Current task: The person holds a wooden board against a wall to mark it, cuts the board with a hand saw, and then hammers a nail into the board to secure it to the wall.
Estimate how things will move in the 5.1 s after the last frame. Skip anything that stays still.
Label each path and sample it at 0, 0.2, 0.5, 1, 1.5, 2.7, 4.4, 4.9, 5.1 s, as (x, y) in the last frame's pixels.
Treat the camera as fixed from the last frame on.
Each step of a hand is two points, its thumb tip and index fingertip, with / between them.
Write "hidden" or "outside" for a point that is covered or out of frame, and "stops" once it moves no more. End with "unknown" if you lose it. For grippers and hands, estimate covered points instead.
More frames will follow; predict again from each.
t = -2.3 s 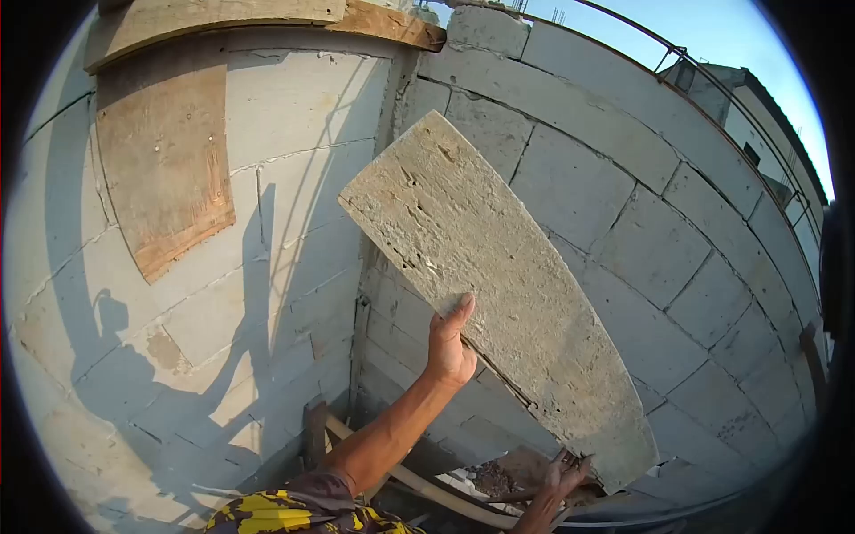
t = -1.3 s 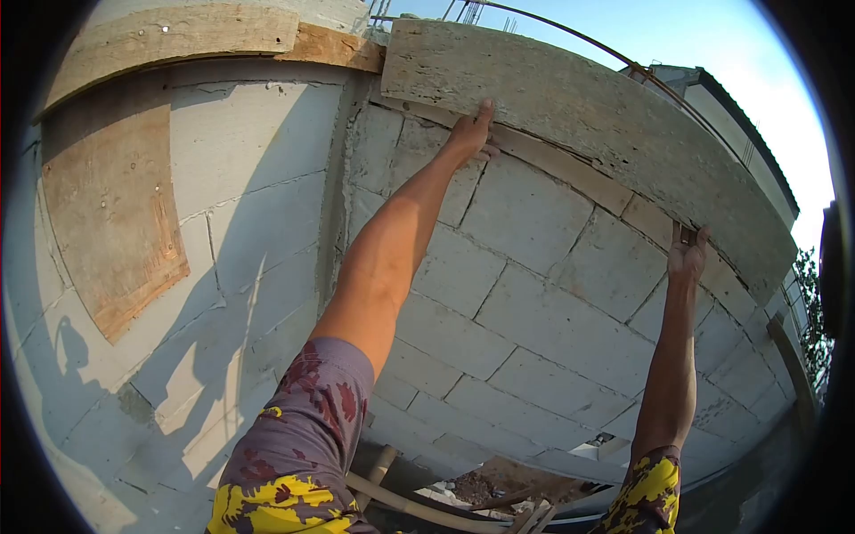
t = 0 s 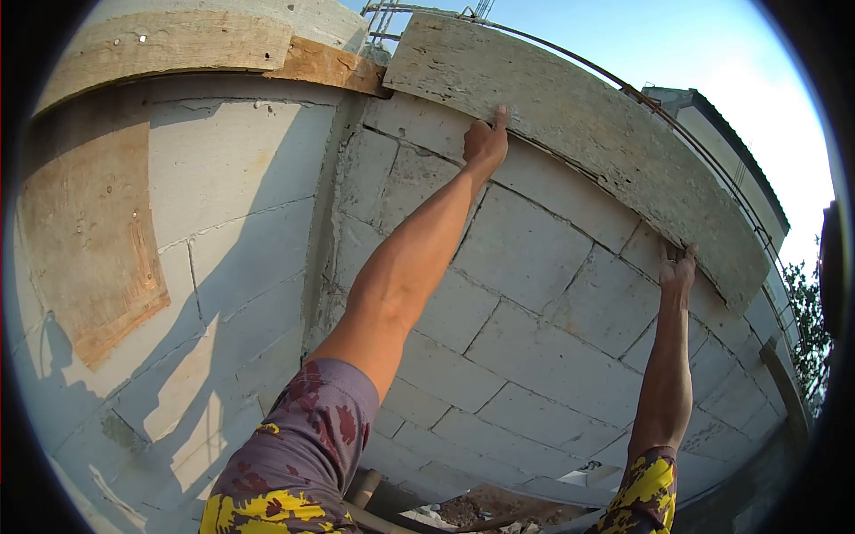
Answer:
weathered gray wooden board: (594, 127) (588, 126) (583, 127) (588, 128) (607, 147) (633, 164) (656, 185) (649, 178) (637, 167)
small bunch of metal nails: hidden hidden hidden hidden hidden (663, 251) (709, 330) (735, 184) (703, 167)
left hand: (504, 109)/(492, 135) (499, 113)/(490, 137) (504, 115)/(490, 139) (504, 116)/(493, 143) (502, 117)/(493, 142) (498, 119)/(479, 144) (582, 162)/(591, 102) (587, 169)/(587, 102) unknown
right hand: (694, 244)/(686, 236) (693, 244)/(685, 235) (693, 245)/(685, 236) (694, 243)/(686, 234) (692, 241)/(681, 242) (690, 241)/(676, 243) (722, 324)/(718, 319) (732, 208)/(733, 200) (717, 170)/(711, 165)

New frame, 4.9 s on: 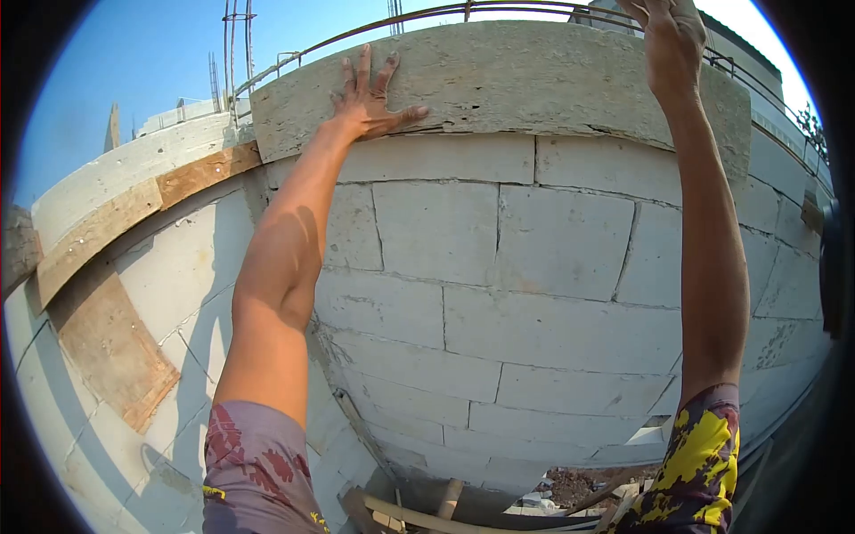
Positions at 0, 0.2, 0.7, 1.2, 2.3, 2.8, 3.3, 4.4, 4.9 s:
weathered gray wooden board: (514, 80) (486, 79) (410, 81) (374, 81) (357, 93) hidden hidden (322, 105) (341, 93)
small bunch of metal nails: (633, 16) (563, 23) (409, 17) (249, 139) (248, 137) (259, 128) (259, 136) (263, 131) (267, 132)
right hand: (651, 46)/(646, 37) (578, 13)/(573, 13) outside/(410, 4) (249, 135)/(253, 130) (247, 141)/(254, 134) (263, 131)/(266, 126) (260, 136)/(262, 131) (266, 133)/(268, 127) (269, 137)/(273, 130)

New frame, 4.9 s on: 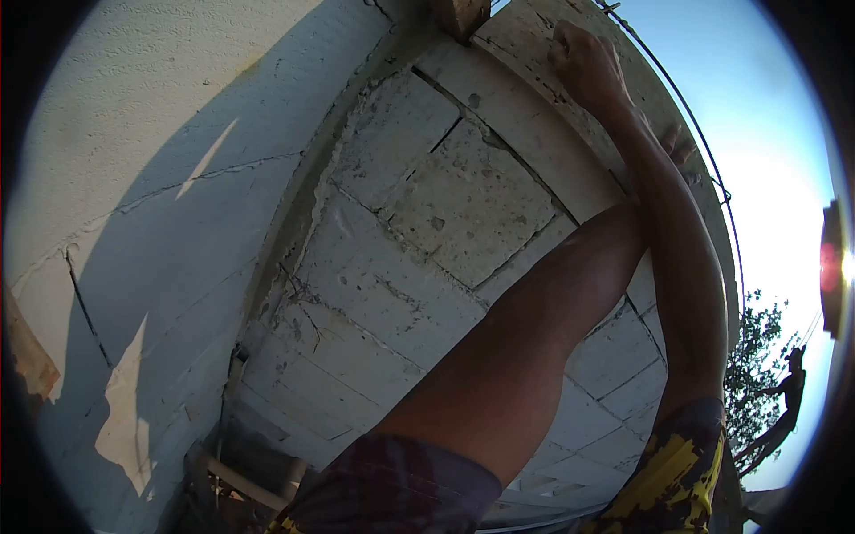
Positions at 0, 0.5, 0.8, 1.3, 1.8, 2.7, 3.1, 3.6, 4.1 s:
weathered gray wooden board: (657, 143) (662, 150) (673, 175) (688, 214) (699, 261) (461, 508) (454, 528) outside outside
small bunch of metal nails: (553, 39) (551, 22) (738, 179) (731, 202) (649, 437) outside outside outside outside
right hand: (553, 48)/(558, 47) (557, 61)/(548, 51) (725, 181)/(725, 171) (708, 205)/(724, 205) (718, 228)/(726, 236) outside outside outside outside

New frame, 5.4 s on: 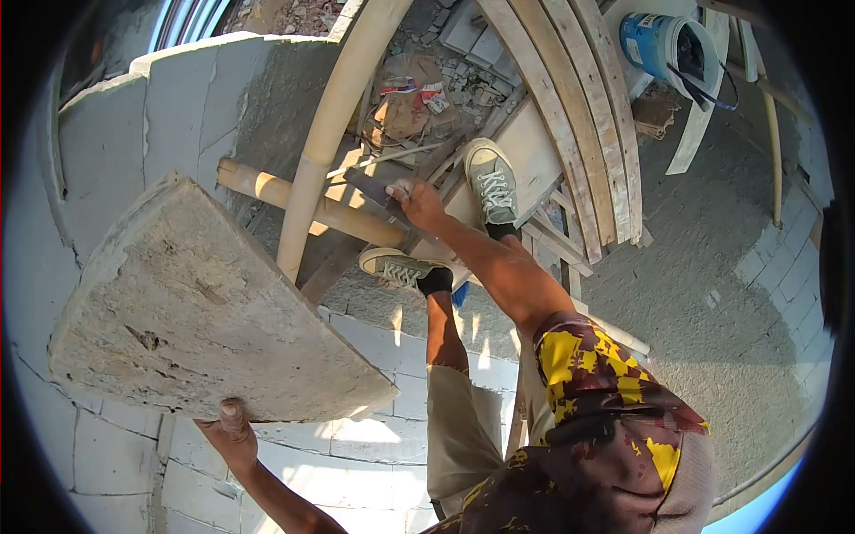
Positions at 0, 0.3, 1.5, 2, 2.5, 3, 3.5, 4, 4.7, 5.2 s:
weathered gray wooden board: (214, 320) (162, 237) (384, 53) (348, 89) (373, 81) (378, 76) (389, 64) (397, 61) (405, 61) (412, 61)
hand saw: (390, 198) (485, 141) (583, 92) (576, 104) (625, 79) (549, 37) (551, 42) (553, 44) (553, 45) (563, 58)
left hand: (222, 410)/(193, 378) (164, 372)/(141, 320) (435, 20)/(401, 4) (432, 19)/outside (437, 24)/outside (436, 23)/outside (440, 13)/outside (462, 9)/outside outside outside
right hand: (389, 188)/(400, 193) (505, 61)/(492, 84) (583, 139)/(598, 130) (567, 193)/(577, 178) (632, 185)/(620, 160) (574, 102)/(572, 94) (565, 98)/(566, 92) (567, 102)/(567, 96) (563, 102)/(567, 90) (576, 118)/(578, 104)

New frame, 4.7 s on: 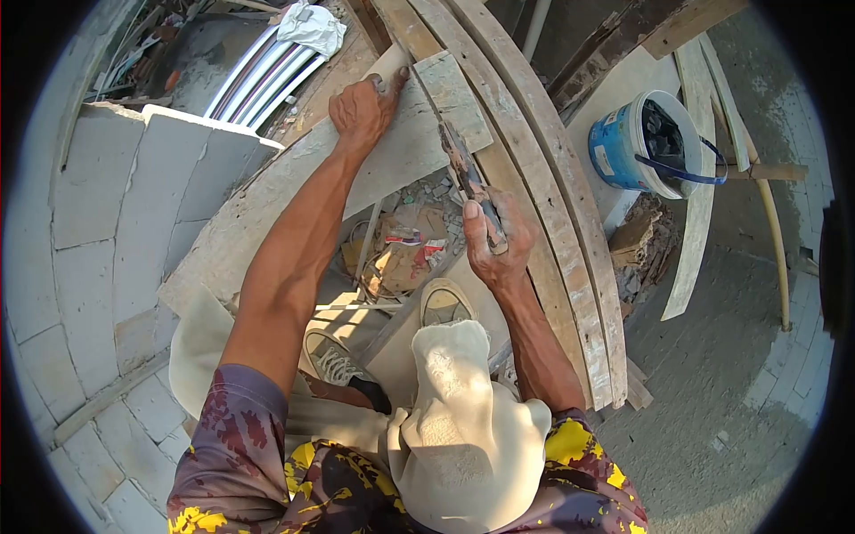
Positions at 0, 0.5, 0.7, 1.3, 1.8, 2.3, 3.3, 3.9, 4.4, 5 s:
weathered gray wooden board: (331, 174) (334, 173) (333, 173) (330, 177) (335, 174) (333, 173) (272, 208) (294, 175) (305, 172) (320, 156)
hand saw: (441, 123) (454, 137) (454, 140) (454, 144) (472, 179) (459, 159) (389, 121) (430, 124) (473, 158) (476, 147)
left hand: (409, 77)/(377, 90) (412, 74)/(379, 91) (413, 72)/(379, 91) (410, 74)/(379, 100) (413, 77)/(380, 98) (411, 82)/(376, 93) (383, 119)/(354, 108) (390, 100)/(354, 69) (409, 112)/(382, 76) (409, 110)/(386, 81)
right hand: (470, 205)/(478, 190) (487, 224)/(493, 206) (485, 228)/(491, 210) (486, 237)/(493, 220) (514, 280)/(518, 269) (494, 266)/(502, 252) (510, 247)/(524, 210) (514, 253)/(526, 217) (522, 289)/(538, 259) (526, 267)/(541, 236)

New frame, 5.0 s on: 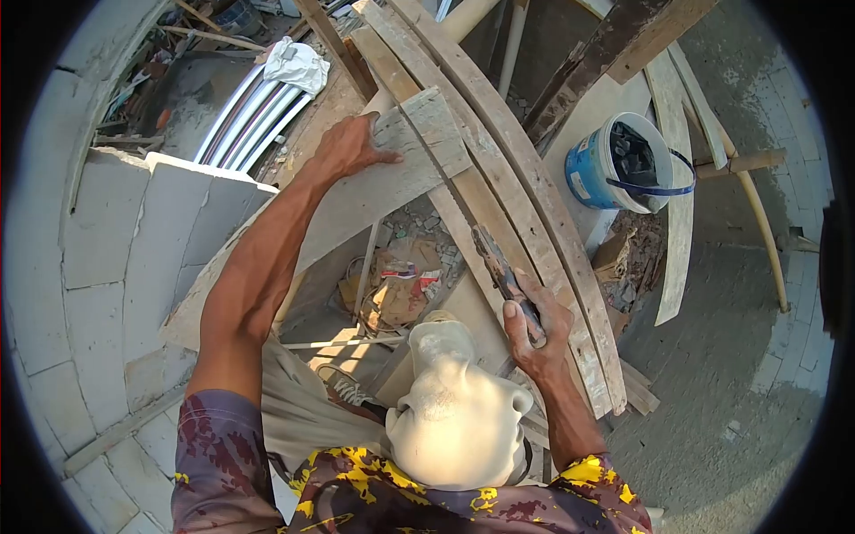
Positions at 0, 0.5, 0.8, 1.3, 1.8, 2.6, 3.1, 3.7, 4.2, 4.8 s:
weathered gray wooden board: (321, 207) (327, 202) (324, 206) (324, 218) (323, 219) (326, 234) (326, 231) (325, 226) (322, 227) (331, 216)
hand saw: (458, 198) (441, 167) (464, 211) (461, 201) (436, 165) (456, 192) (443, 164) (500, 265) (472, 227) (469, 218)
left hand: (398, 161)/(375, 133) (398, 159)/(372, 132) (398, 161)/(369, 134) (402, 157)/(371, 129) (403, 170)/(371, 135) (409, 171)/(373, 141) (408, 175)/(374, 142) (412, 177)/(379, 139) (408, 167)/(372, 138) (404, 167)/(369, 135)
right hand: (508, 296)/(520, 269) (487, 258)/(497, 231) (510, 300)/(520, 273) (510, 287)/(519, 261) (495, 265)/(504, 239) (512, 286)/(519, 262) (504, 260)/(511, 238) (538, 343)/(547, 320) (519, 311)/(525, 289) (518, 321)/(527, 299)

